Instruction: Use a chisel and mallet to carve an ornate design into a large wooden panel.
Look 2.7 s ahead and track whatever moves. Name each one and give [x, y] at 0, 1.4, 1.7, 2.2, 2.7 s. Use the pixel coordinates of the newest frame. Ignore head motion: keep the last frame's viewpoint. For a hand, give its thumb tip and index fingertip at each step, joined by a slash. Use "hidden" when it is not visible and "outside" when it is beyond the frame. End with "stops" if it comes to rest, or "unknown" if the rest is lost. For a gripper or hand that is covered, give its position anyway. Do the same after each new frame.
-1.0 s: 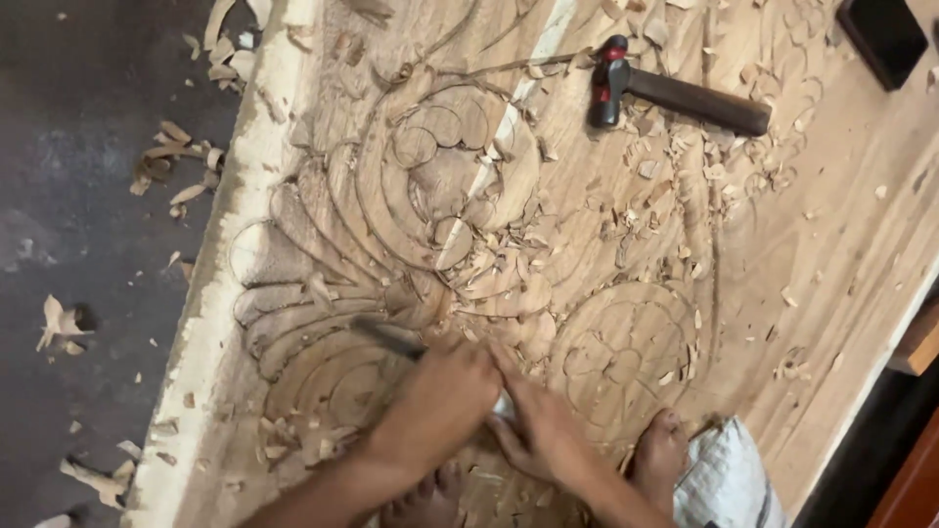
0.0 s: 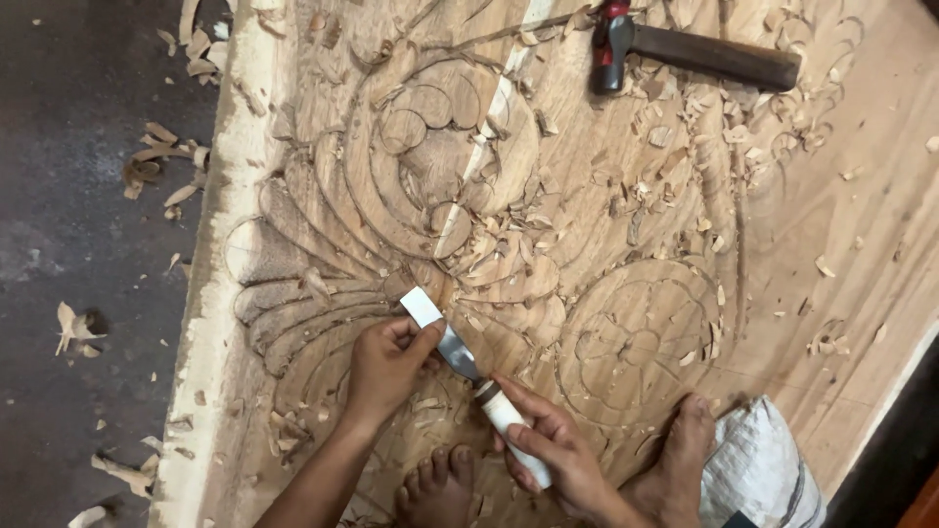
chisel with white handle: [478, 384] [460, 399] [475, 392] [414, 389] [476, 404]
left hand: [437, 327]/[443, 338] [417, 342]/[423, 358] [435, 330]/[437, 350] [381, 330]/[394, 334] [466, 375]/[467, 371]
right hand: [511, 431]/[496, 378] [489, 453]/[478, 395] [503, 443]/[493, 387] [433, 457]/[453, 415] [477, 476]/[496, 415]

